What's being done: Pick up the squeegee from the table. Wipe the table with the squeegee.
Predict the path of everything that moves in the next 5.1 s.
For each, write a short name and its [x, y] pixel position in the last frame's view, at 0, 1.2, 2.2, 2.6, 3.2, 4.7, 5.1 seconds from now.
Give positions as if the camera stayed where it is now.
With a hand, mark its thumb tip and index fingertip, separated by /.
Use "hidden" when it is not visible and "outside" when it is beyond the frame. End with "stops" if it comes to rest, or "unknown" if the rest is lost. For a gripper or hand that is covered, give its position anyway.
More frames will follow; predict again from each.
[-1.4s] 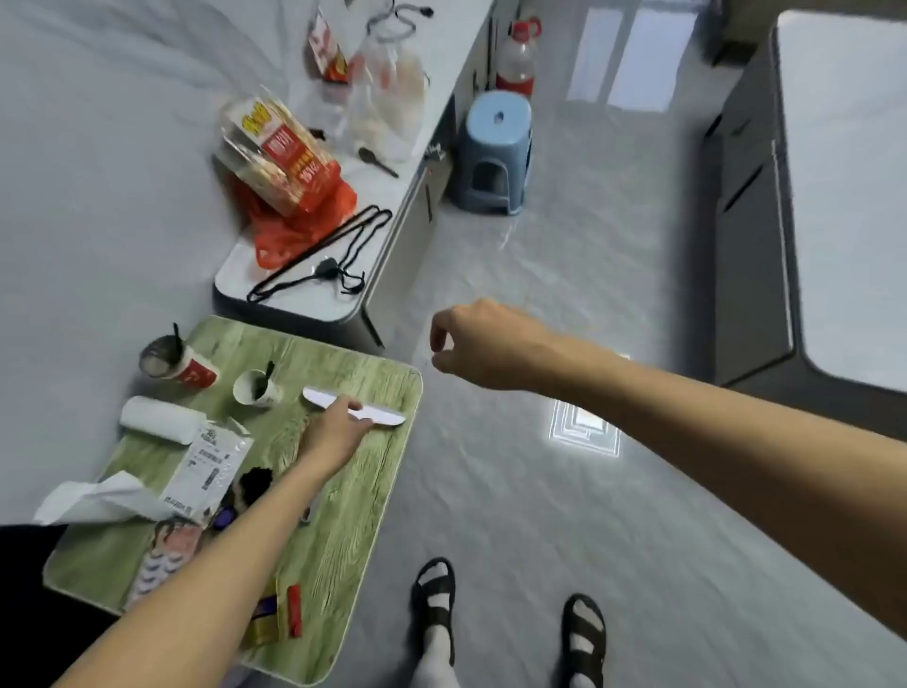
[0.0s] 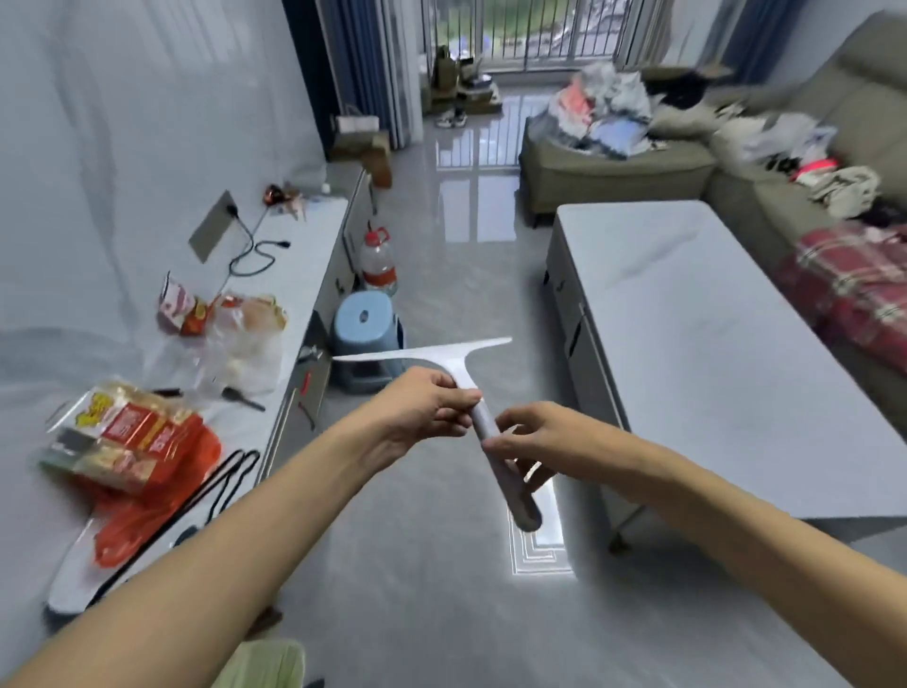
white squeegee: [456, 369] [627, 132] [684, 136] [694, 182] [700, 196] [682, 197] [689, 208]
left hand: [479, 400]/[472, 403] [584, 126]/[582, 125] [626, 141]/[627, 143] [635, 201]/[636, 195] [635, 218]/[637, 212] stops
right hand: [481, 445]/[487, 450] [635, 137]/[642, 148] [687, 138]/[686, 143] [693, 185]/[696, 191] [697, 202]/[701, 203] [683, 206]/[687, 204] [694, 211]/[698, 210]

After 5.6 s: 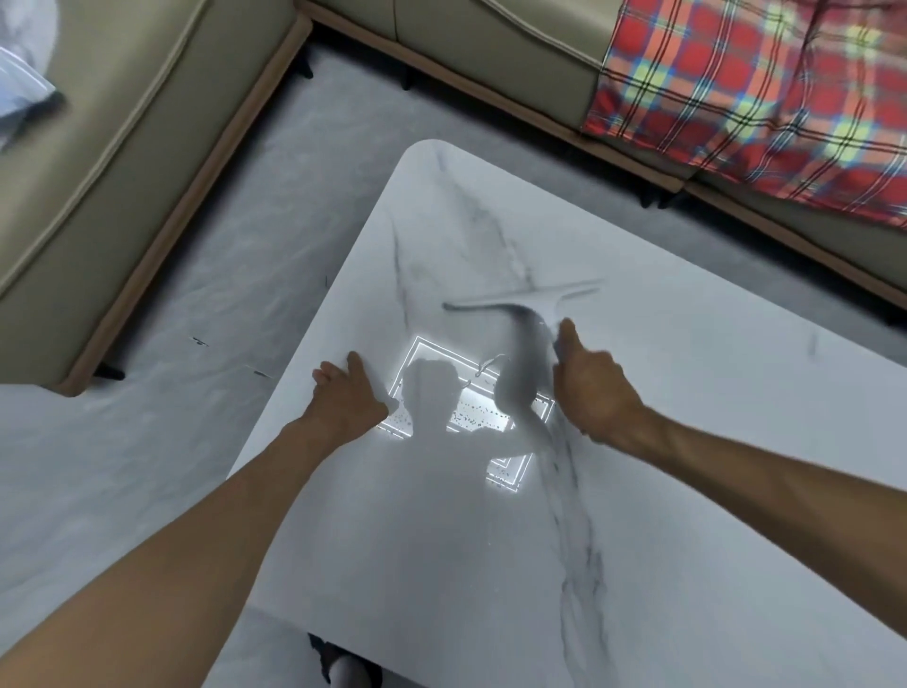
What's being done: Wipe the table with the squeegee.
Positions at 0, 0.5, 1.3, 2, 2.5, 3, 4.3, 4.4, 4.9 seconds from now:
white squeegee: [543, 305] [455, 188] [345, 302] [284, 496] [256, 561] [187, 622] [347, 519] [412, 482] [459, 324]
left hand: [376, 406]/[341, 358] [318, 398]/[312, 375] [226, 472]/[231, 490] [177, 567]/[174, 549] [117, 596]/[127, 644] [153, 595]/[149, 552] [272, 542]/[261, 524] [296, 527]/[285, 511] [382, 506]/[319, 436]
right hand: [566, 368]/[564, 323] [461, 239]/[466, 202] [369, 347]/[364, 311] [363, 498]/[319, 471] [341, 547]/[292, 533] [258, 610]/[226, 589] [421, 510]/[394, 494] [479, 485]/[454, 467] [496, 348]/[488, 330]

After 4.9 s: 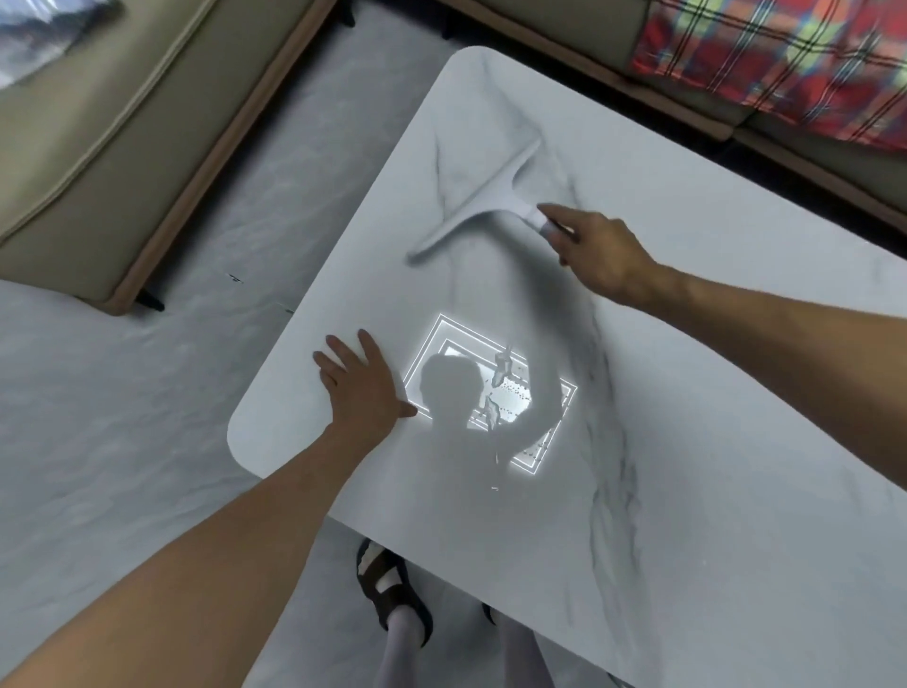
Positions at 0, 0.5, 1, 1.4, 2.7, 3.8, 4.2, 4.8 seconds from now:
white squeegee: [505, 200] [595, 312] [621, 199] [696, 202] [715, 246] [694, 170] [685, 318] [643, 214]
left hand: [414, 405]/[354, 330] [402, 404]/[356, 331] [446, 340]/[453, 337] [524, 307]/[487, 239] [524, 301]/[489, 233] [472, 323]/[416, 257] [457, 332]/[417, 277] [438, 382]/[417, 333]
right hand: [543, 222]/[533, 212] [661, 356]/[641, 332] [653, 252]/[645, 258] [732, 226]/[724, 242] [731, 282]/[708, 285] [723, 205]/[713, 218] [714, 364]/[704, 346] [663, 262]/[656, 247]

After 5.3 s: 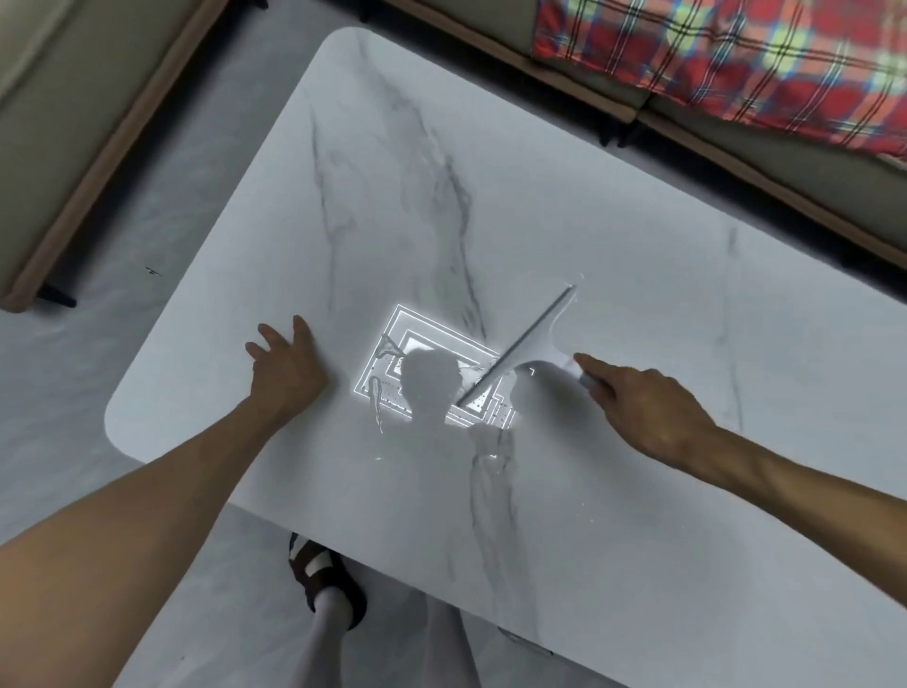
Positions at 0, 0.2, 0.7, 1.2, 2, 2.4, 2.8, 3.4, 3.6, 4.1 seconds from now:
white squeegee: [541, 349] [545, 245] [386, 286] [449, 394] [398, 483] [291, 537] [494, 495] [421, 568] [505, 557] [468, 576]
left hand: [282, 347]/[272, 318] [301, 384]/[280, 343] [261, 406]/[248, 377] [242, 432]/[251, 394] [220, 478]/[214, 510] [223, 506]/[239, 485] [334, 531]/[333, 477] [370, 505]/[346, 451] [369, 499]/[345, 448] [333, 512]/[317, 479]
right hand: [592, 375]/[576, 350] [576, 278]/[569, 290] [434, 335]/[423, 306] [516, 417]/[497, 387] [460, 496]/[436, 472] [347, 537]/[332, 515] [554, 504]/[534, 482] [477, 567]/[453, 549] [565, 564]/[536, 541] [519, 575]/[493, 552]

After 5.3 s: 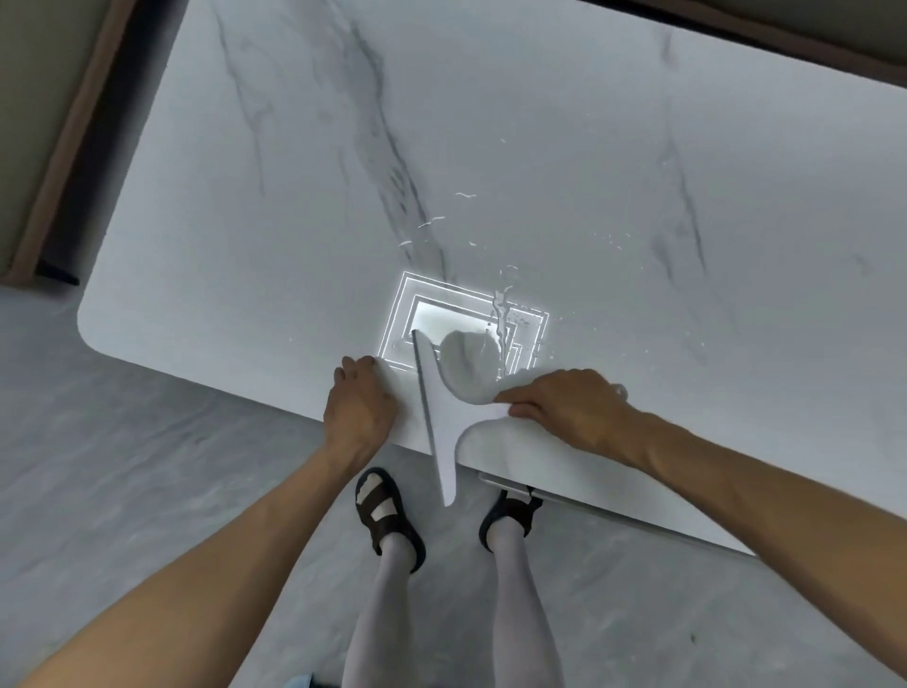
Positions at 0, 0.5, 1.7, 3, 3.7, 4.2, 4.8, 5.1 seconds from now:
white squeegee: [458, 414] [506, 387] [372, 266] [567, 132] outside [497, 69] outside [651, 100]
left hand: [371, 396]/[368, 365] [364, 387]/[360, 359] [277, 322]/[270, 291] [436, 249]/[382, 187] [400, 203]/[317, 148] [403, 206]/[319, 149] [493, 235]/[443, 146] [493, 231]/[446, 144]
right hand: [520, 400]/[502, 391] [557, 374]/[537, 358] [431, 257]/[403, 250] [636, 140]/[606, 126] [428, 6]/outside [576, 85]/[545, 66] [668, 17]/[651, 20] [685, 144]/[674, 127]

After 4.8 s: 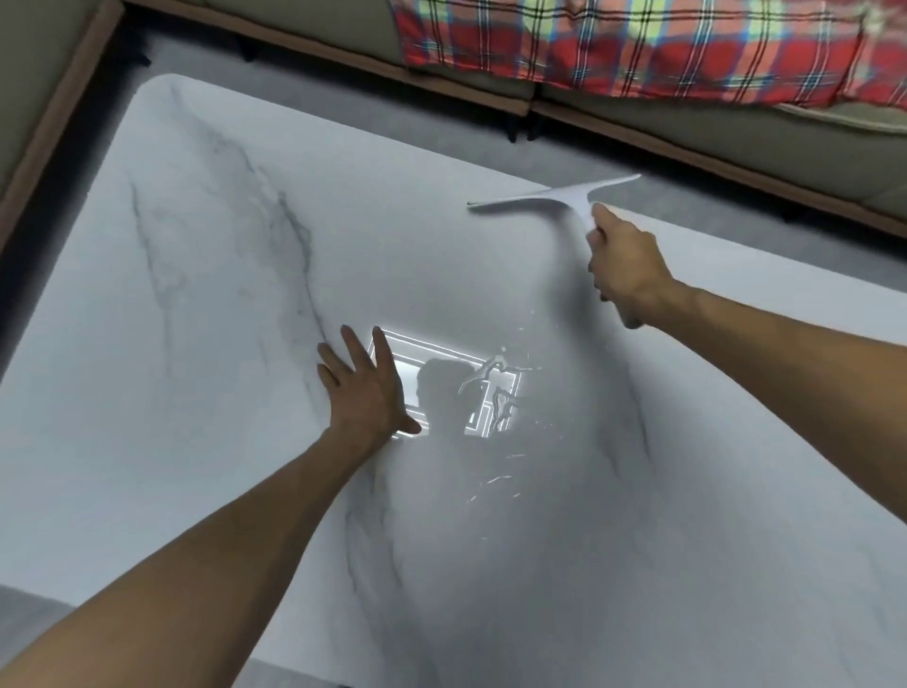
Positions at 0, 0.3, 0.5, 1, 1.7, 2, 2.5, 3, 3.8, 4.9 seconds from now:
white squeegee: [572, 197] [584, 316] [620, 325] [636, 307] [505, 302] [581, 398] [650, 222] [630, 403] [530, 484] [571, 590]
left hand: [426, 425]/[372, 329] [426, 422]/[375, 329] [424, 421]/[375, 327] [422, 420]/[376, 327] [421, 421]/[375, 328] [423, 427]/[376, 335] [444, 442]/[401, 351] [439, 445]/[403, 357] [356, 574]/[339, 515] [384, 613]/[375, 558]
right hand: [598, 237]/[583, 228] [620, 372]/[610, 343] [658, 369]/[647, 343] [655, 373]/[640, 369] [552, 343]/[534, 311] [664, 438]/[633, 403] [679, 254]/[669, 226] [668, 457]/[648, 426] [596, 545]/[577, 502] [646, 610]/[614, 579]

